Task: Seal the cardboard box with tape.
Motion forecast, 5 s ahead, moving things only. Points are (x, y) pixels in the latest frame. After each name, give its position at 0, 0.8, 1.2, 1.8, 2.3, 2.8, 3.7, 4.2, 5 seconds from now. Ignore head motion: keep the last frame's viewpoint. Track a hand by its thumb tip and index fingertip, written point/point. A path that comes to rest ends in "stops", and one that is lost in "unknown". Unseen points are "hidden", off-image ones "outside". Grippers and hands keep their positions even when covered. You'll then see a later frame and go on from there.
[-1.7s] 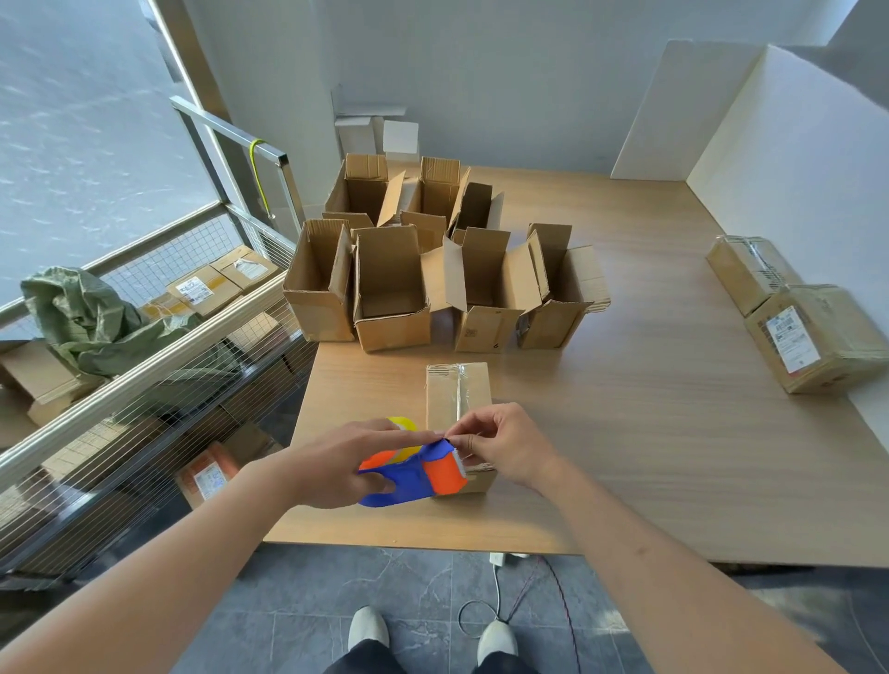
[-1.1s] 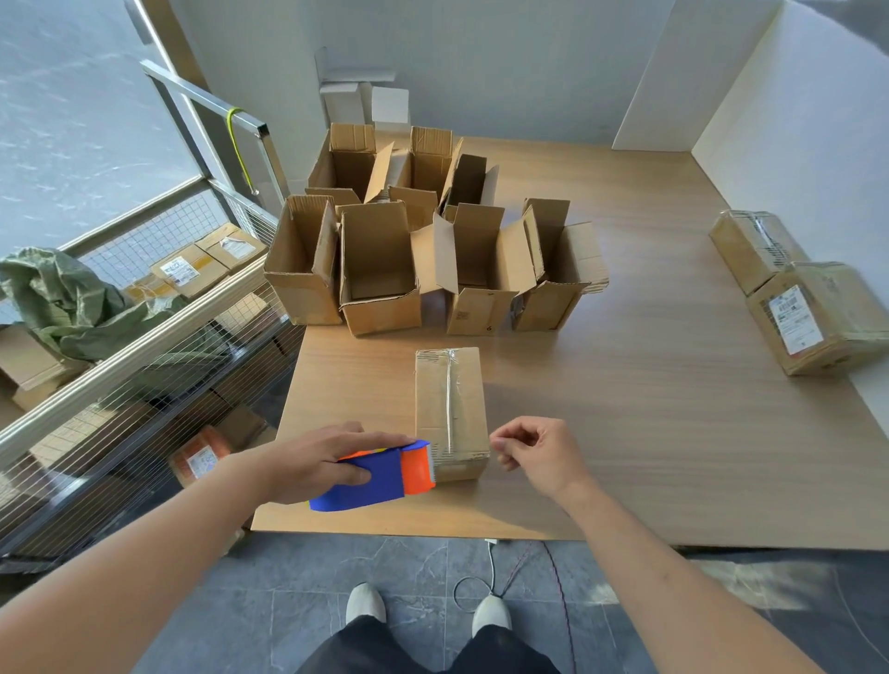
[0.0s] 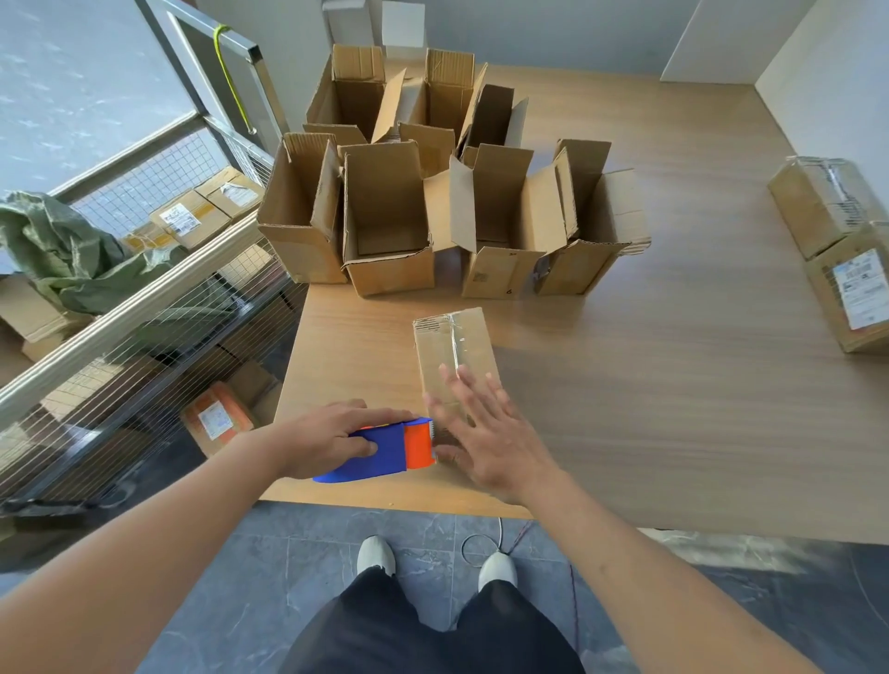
blue and orange tape dispenser: (378, 450) (358, 466) (341, 463) (335, 408) (323, 378) (313, 380) (354, 407) (374, 427) (338, 429)
small taped cardboard box: (457, 372) (448, 383) (447, 385) (454, 373) (466, 398) (445, 360) stops
left hand: (374, 436)/(416, 407) (369, 448)/(394, 417) (371, 435)/(384, 425) (339, 396)/(353, 362) (326, 375)/(343, 328) (311, 399)/(342, 350) (343, 431)/(387, 388) (362, 437)/(406, 390) (347, 409)/(385, 381)
right hand: (442, 442)/(434, 391) (436, 442)/(426, 394) (433, 444)/(422, 396) (441, 438)/(431, 385) (439, 398)/(454, 359) (433, 420)/(411, 363) (404, 399)/(408, 401) (423, 403)/(423, 405) (497, 408)/(497, 410)

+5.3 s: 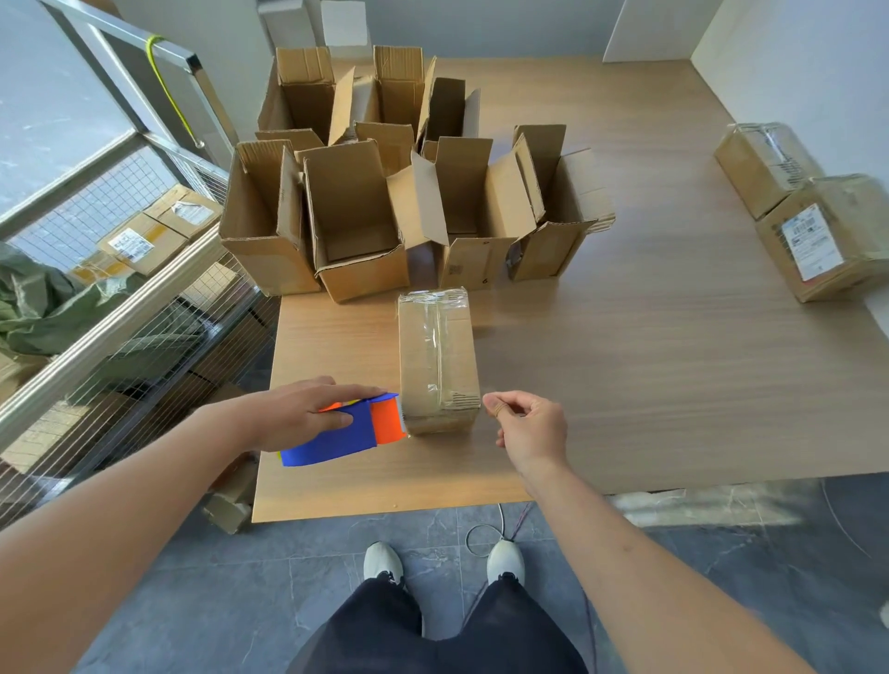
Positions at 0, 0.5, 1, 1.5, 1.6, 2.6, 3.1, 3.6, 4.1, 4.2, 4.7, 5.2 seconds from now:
small taped cardboard box: (438, 361) (438, 361) (433, 350) (428, 349) (428, 350) (429, 345) (430, 349) (434, 349) (438, 355) (441, 355) (456, 347) (466, 350)
left hand: (352, 409)/(386, 384) (361, 401)/(396, 381) (355, 411)/(388, 386) (342, 416)/(374, 392) (344, 416)/(375, 394) (372, 430)/(371, 383) (352, 401)/(354, 372) (426, 412)/(415, 380) (419, 429)/(414, 383) (423, 427)/(415, 382) (462, 421)/(441, 380) (455, 424)/(445, 376)
right hand: (487, 398)/(487, 399) (487, 389)/(490, 370) (428, 411)/(418, 366) (424, 413)/(405, 375) (424, 413)/(406, 374) (408, 401)/(420, 350) (396, 437)/(423, 352) (434, 421)/(433, 359) (468, 415)/(460, 384) (478, 400)/(481, 385) (509, 389)/(518, 361) (520, 399)/(515, 357)

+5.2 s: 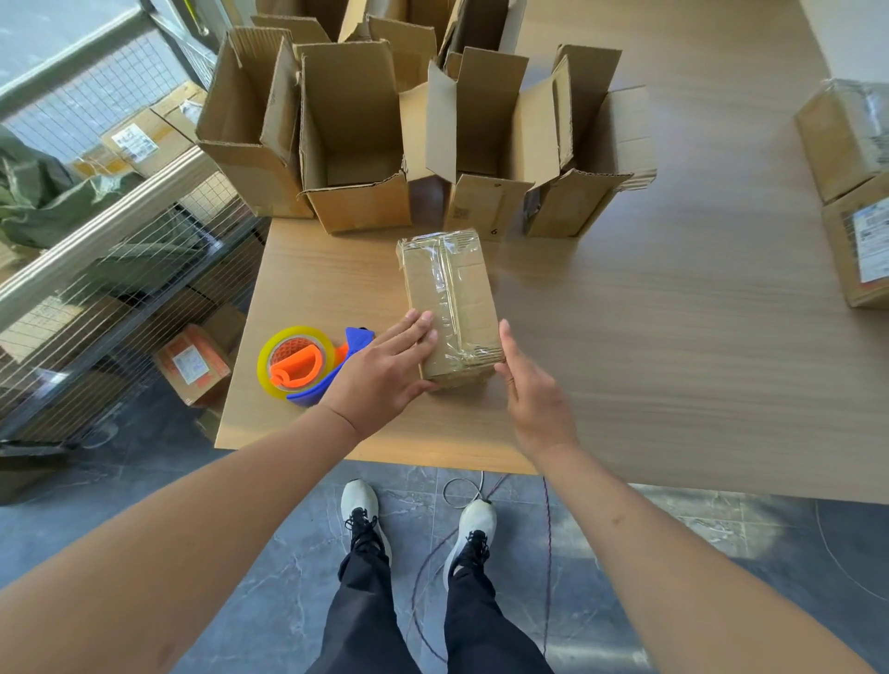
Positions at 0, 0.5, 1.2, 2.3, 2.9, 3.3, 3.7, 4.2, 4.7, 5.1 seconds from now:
small taped cardboard box: (450, 306) (451, 305) (449, 321) (475, 335) (476, 334) (472, 330) (471, 318) (471, 318) (472, 315) (464, 318)
left hand: (430, 384)/(426, 331) (443, 381)/(429, 333) (434, 405)/(439, 358) (445, 386)/(458, 339) (446, 415)/(457, 333) (451, 400)/(459, 370) (458, 387)/(467, 371) (440, 381)/(449, 355) (434, 376)/(439, 353) (432, 393)/(446, 360)
right hand: (504, 368)/(506, 321) (501, 366)/(495, 329) (474, 399)/(481, 330) (547, 365)/(493, 306) (485, 349)/(491, 308) (490, 339)/(491, 307) (484, 332)/(480, 313) (477, 394)/(477, 359) (474, 383)/(486, 348) (474, 386)/(486, 347)

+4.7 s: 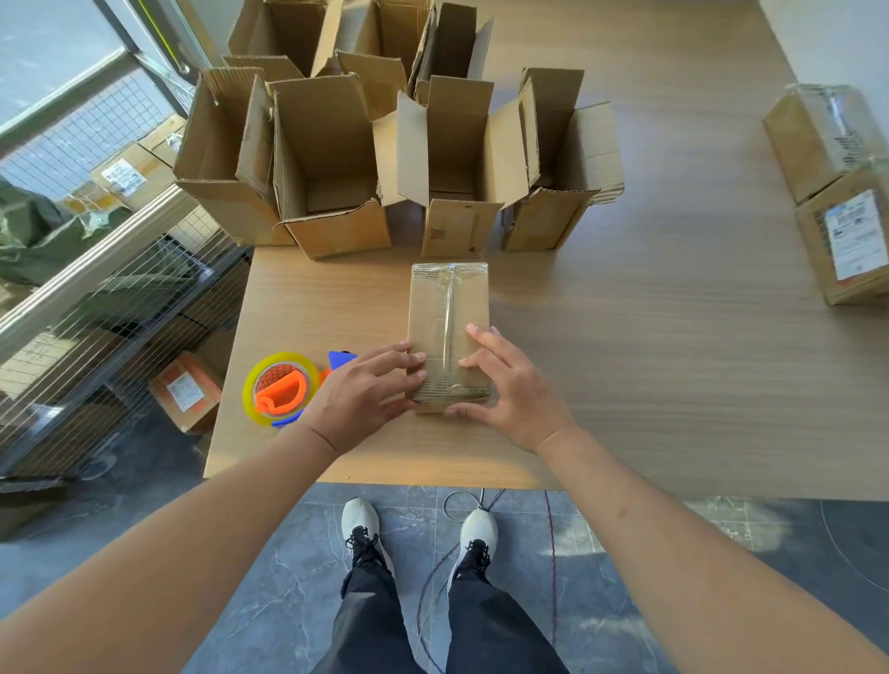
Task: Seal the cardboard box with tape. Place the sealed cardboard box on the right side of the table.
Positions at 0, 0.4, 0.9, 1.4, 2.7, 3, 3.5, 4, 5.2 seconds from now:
small taped cardboard box: (449, 335) (443, 338) (442, 332) (441, 330) (556, 292) (835, 352) outside outside outside
left hand: (413, 398)/(418, 374) (413, 414)/(426, 381) (390, 410)/(418, 364) (352, 366)/(352, 315) (373, 175)/(393, 40) (701, 233)/(709, 85) outside outside outside
right hand: (453, 403)/(465, 367) (453, 406)/(464, 365) (391, 405)/(450, 353) (388, 396)/(429, 321) (405, 300)/(598, 144) (801, 410)/outside outside outside outside

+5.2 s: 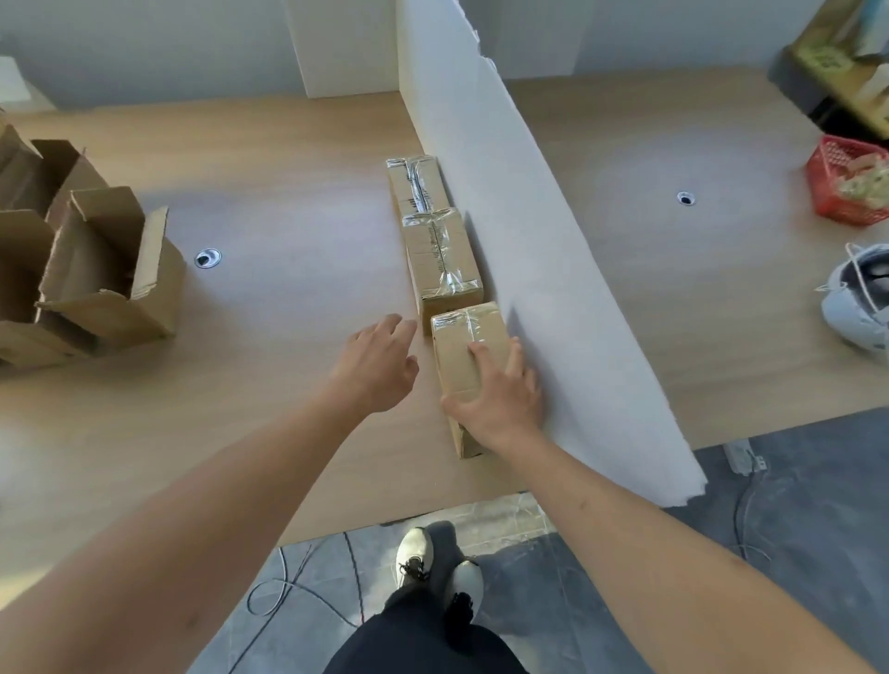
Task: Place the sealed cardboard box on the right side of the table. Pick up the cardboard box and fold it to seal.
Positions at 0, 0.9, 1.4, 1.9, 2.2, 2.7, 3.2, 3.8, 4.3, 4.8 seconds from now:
small taped cardboard box: (476, 377) (467, 362) stops
narrow cardboard box with flaps: (114, 270) (114, 270) (114, 270) (114, 270) (114, 270) (114, 270) (110, 258) (146, 298) (83, 411) (53, 450)
left hand: (410, 357)/(406, 332) (404, 358)/(403, 327) (339, 323)/(333, 285) (124, 415)/(119, 381) outside outside outside outside outside outside
right hand: (447, 401)/(473, 345) (428, 365)/(453, 328) (382, 309)/(401, 281) (171, 401)/(202, 355) outside/(21, 402) outside (7, 323)/(29, 298) (56, 340)/(47, 337) outside outside

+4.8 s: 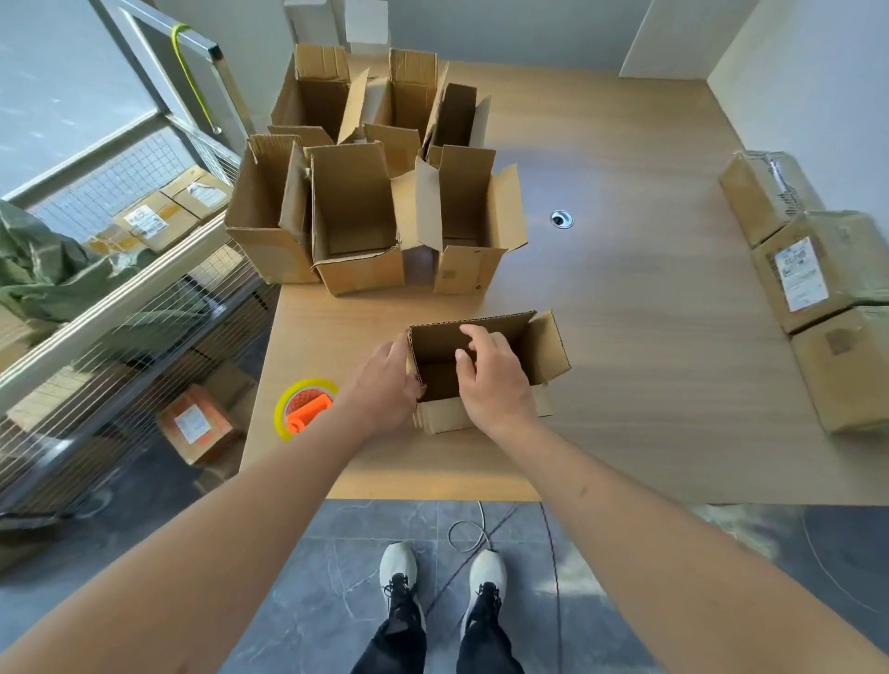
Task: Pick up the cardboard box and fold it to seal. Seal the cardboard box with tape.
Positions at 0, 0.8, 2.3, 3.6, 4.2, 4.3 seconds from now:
blue and orange tape dispenser: (310, 409) (310, 409) (310, 409) (364, 342) (416, 353) (417, 353)
narrow cardboard box with flaps: (483, 370) (477, 367) (473, 376) (450, 380) (475, 393) (475, 393)
left hand: (411, 375)/(407, 342) (429, 378)/(420, 334) (455, 371)/(442, 361) (370, 378)/(373, 312) (398, 394)/(454, 335) (397, 396)/(451, 337)
right hand: (464, 349)/(466, 327) (536, 347)/(539, 305) (524, 343)/(530, 356) (488, 388)/(473, 356) (500, 369)/(499, 359) (490, 371)/(490, 362)

